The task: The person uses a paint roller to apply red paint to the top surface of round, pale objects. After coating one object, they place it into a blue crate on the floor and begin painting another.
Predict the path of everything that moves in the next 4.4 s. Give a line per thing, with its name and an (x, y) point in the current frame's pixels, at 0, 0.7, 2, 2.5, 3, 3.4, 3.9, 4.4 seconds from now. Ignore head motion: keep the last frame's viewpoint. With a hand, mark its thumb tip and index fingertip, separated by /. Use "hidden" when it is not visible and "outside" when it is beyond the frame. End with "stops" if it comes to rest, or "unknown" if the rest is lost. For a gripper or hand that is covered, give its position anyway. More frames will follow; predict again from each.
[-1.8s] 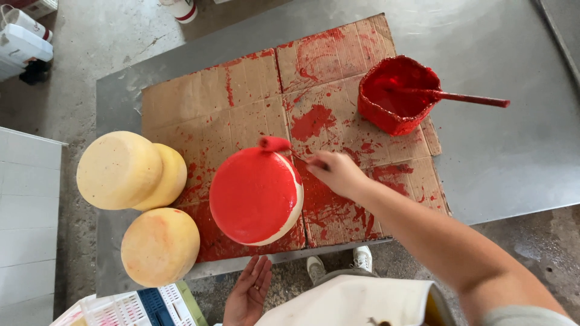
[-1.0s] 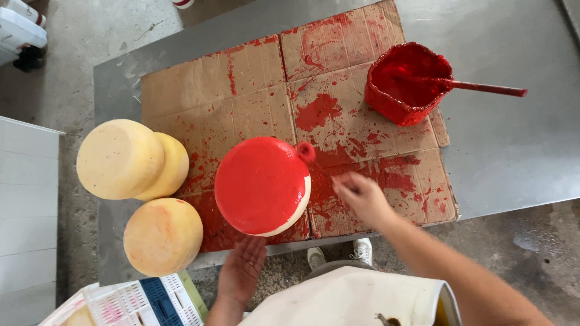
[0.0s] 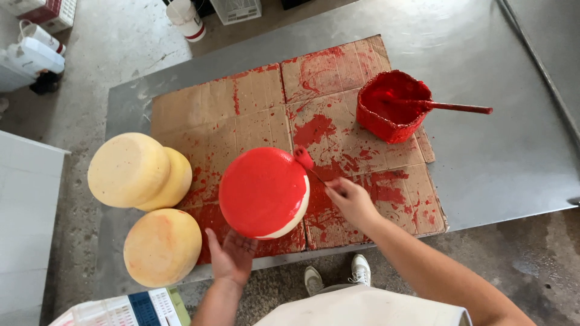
small red paint roller: (309, 164) (315, 192) (318, 211) (317, 179) (295, 190) (306, 183) (315, 194) (317, 207)
left hand: (206, 230)/(239, 226) (213, 238)/(248, 230) (205, 236)/(241, 228) (207, 234)/(241, 226) (205, 239)/(241, 230) stops
right hand: (330, 195)/(326, 192) (339, 226)/(338, 221) (341, 245)/(337, 240) (342, 210)/(341, 200) (329, 213)/(324, 210) (343, 213)/(335, 205) (349, 225)/(341, 208) (342, 246)/(338, 228)

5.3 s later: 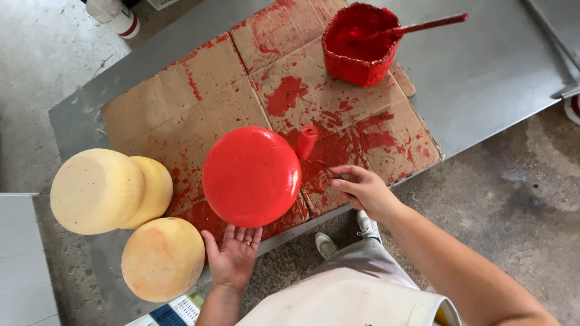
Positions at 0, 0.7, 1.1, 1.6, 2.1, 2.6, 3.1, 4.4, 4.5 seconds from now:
small red paint roller: (310, 149) (311, 183) (304, 151) (295, 145) (301, 149) (310, 172) (305, 196) (317, 186) (319, 187)
left hand: (201, 230)/(237, 213) (199, 228)/(235, 213) (199, 227)/(236, 213) (197, 229)/(235, 215) (193, 228)/(234, 212) (192, 227)/(233, 214) (195, 220)/(234, 209) (201, 242)/(237, 223) (202, 242)/(237, 223)
right hand: (335, 183)/(331, 173) (338, 216)/(328, 213) (327, 188)/(326, 175) (315, 183)/(315, 169) (321, 180)/(314, 188) (329, 200)/(317, 210) (331, 224)/(319, 232) (365, 195)/(355, 193) (368, 197)/(355, 193)

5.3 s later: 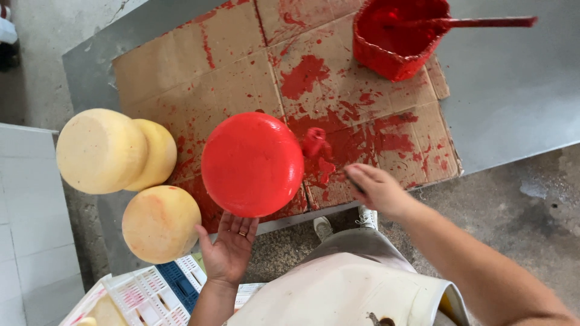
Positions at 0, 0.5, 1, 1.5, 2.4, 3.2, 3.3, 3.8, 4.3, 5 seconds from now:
small red paint roller: (318, 148) (312, 153) (299, 195) (302, 191) (264, 112) (305, 179) (338, 156) (317, 202) (290, 204) hidden
left hand: (194, 224)/(231, 209) (193, 223)/(233, 212) (194, 222)/(238, 209) (197, 215)/(242, 205) (193, 219)/(238, 204) (185, 227)/(227, 208) (182, 226)/(222, 209) (178, 227)/(219, 206) (183, 250)/(215, 227) (199, 247)/(225, 229)
right hand: (352, 173)/(342, 181) (338, 184)/(331, 193) (331, 233)/(329, 222) (323, 238)/(322, 225) (302, 152)/(300, 145) (344, 216)/(341, 201) (365, 197)/(365, 205) (341, 226)/(334, 236) (320, 229)/(317, 220) unknown

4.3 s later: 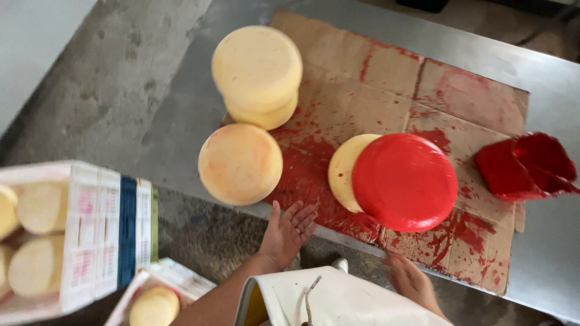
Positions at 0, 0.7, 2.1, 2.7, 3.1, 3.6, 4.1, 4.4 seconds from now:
small red paint roller: (370, 227) hidden (366, 163) (378, 191) (388, 182) (356, 190) (361, 161) (424, 126)
left hand: (273, 202)/(304, 201) (273, 208)/(303, 209) (266, 232)/(292, 226) (274, 229)/(300, 224) (276, 229)/(301, 224) (279, 227)/(304, 223) (286, 224)/(311, 221) (294, 213)/(322, 211)

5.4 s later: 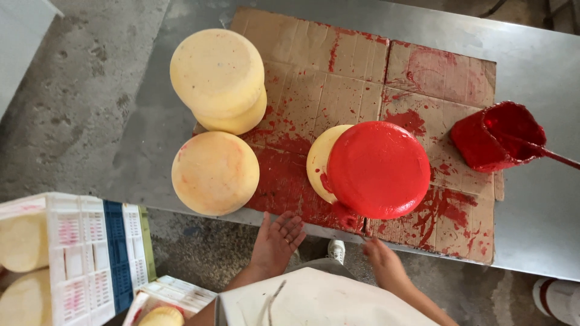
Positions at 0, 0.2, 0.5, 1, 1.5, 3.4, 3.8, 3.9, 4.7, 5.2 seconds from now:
small red paint roller: (350, 220) (381, 230) (490, 205) (499, 164) (508, 162) hidden hidden hidden hidden hidden
red-coated cheese wheel: (378, 170) (378, 170) (378, 170) (378, 170) (378, 170) outside outside outside outside outside
left hand: (266, 214)/(292, 214) (264, 214)/(291, 214) (284, 203)/(309, 206) (298, 195)/(319, 198) (304, 193)/(323, 191) outside outside outside outside outside
right hand: (368, 243)/(364, 247) (403, 258)/(397, 268) (497, 243)/(485, 245) (486, 188)/(476, 185) (498, 179)/(496, 179) unknown

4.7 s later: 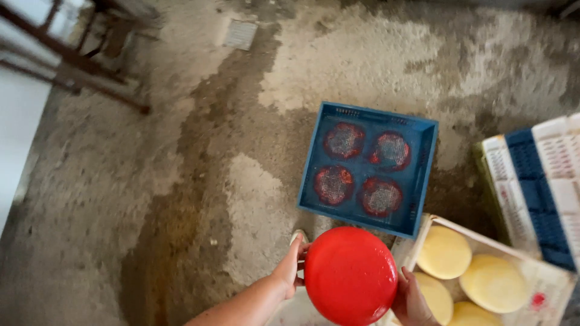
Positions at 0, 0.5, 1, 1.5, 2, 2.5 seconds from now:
red-coated cheese wheel: (351, 275) (347, 197) (338, 189) (332, 187) stops
left hand: (299, 231)/(319, 244) (317, 179)/(325, 186) (311, 176)/(317, 181) (315, 195)/(306, 197) (379, 264)/(372, 258) (444, 294)/(424, 280)
right hand: (402, 266)/(380, 263) (379, 191)/(367, 193) (368, 189)/(358, 190) (399, 268)/(395, 263) outside (451, 324)/(439, 316)

